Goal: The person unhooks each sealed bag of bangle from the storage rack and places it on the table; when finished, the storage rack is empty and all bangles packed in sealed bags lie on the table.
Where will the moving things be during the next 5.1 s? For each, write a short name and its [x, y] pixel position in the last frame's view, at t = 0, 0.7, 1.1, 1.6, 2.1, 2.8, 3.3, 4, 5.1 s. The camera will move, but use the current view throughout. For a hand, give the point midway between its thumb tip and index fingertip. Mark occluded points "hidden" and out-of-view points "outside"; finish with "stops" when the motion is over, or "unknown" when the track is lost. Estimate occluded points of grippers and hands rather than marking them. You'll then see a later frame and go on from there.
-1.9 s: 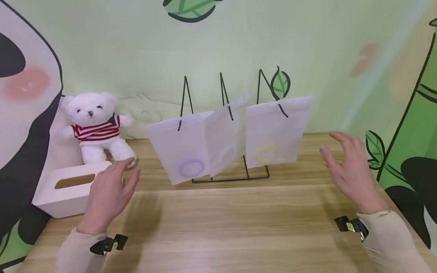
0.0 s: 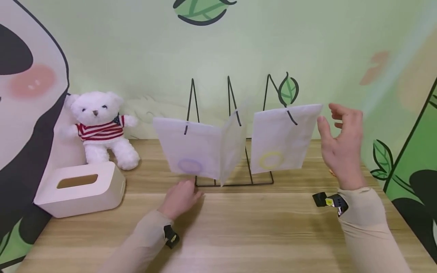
sealed bag with yellow bangle: [283, 140] [283, 140] [283, 140] [283, 139] [286, 141] [293, 144] [306, 149] [314, 164] [357, 229]
right hand: [315, 114] [308, 112] [309, 113] [309, 114] [311, 116] [314, 119] [319, 120] [335, 134] [386, 194]

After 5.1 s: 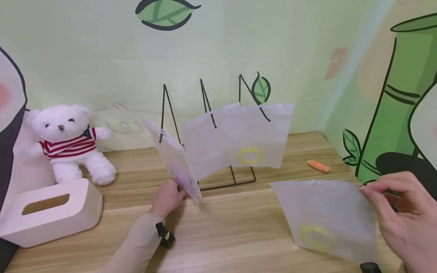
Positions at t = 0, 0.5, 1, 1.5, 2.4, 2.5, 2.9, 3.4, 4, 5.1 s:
sealed bag with yellow bangle: [329, 218] [332, 202] [335, 207] [342, 217] [348, 218] [348, 218] [347, 219] [351, 217] stops
right hand: [352, 182] [349, 160] [340, 163] [339, 171] [337, 172] [338, 173] [337, 173] [335, 170] [303, 138] [281, 113]

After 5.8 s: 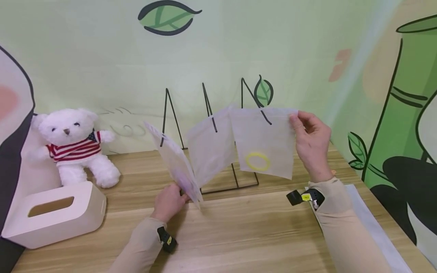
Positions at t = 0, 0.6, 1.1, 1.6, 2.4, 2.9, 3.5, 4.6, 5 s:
sealed bag with yellow bangle: [265, 142] [271, 145] [274, 150] [278, 153] [288, 173] [297, 199] [292, 194] [291, 213] [290, 219]
right hand: [284, 116] [287, 117] [290, 120] [295, 125] [310, 142] [316, 165] [306, 157] [293, 170] [292, 175]

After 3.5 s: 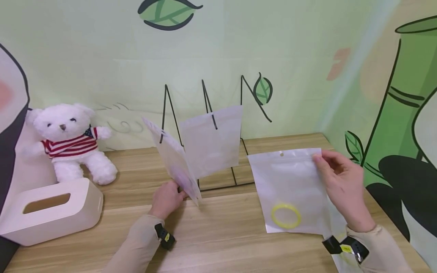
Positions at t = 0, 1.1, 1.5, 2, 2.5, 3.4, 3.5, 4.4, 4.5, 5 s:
sealed bag with yellow bangle: [290, 192] [288, 210] [286, 216] [287, 221] [287, 222] [287, 226] stops
right hand: [305, 155] [291, 168] [290, 173] [290, 177] [290, 178] [291, 183] stops

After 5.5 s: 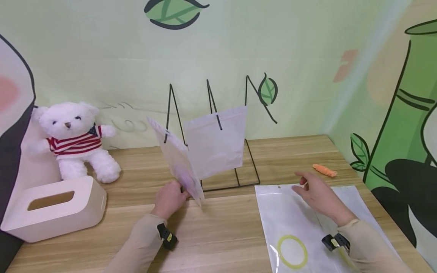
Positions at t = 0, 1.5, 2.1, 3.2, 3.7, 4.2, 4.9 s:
sealed bag with white bangle: [216, 143] [216, 143] [216, 142] [221, 144] [225, 146] [229, 149] [238, 157]
right hand: [286, 177] [244, 133] [240, 136] [241, 135] [242, 137] [245, 137] [252, 139]

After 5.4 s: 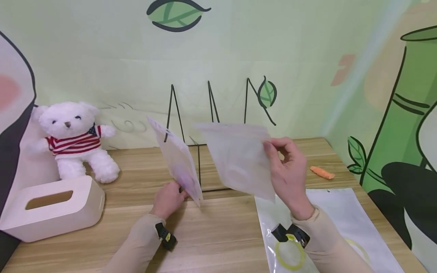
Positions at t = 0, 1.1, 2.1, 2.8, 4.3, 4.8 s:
sealed bag with white bangle: [240, 159] [241, 191] [240, 199] [238, 220] [232, 236] [233, 237]
right hand: [259, 143] [256, 168] [256, 173] [248, 188] [247, 197] [247, 197]

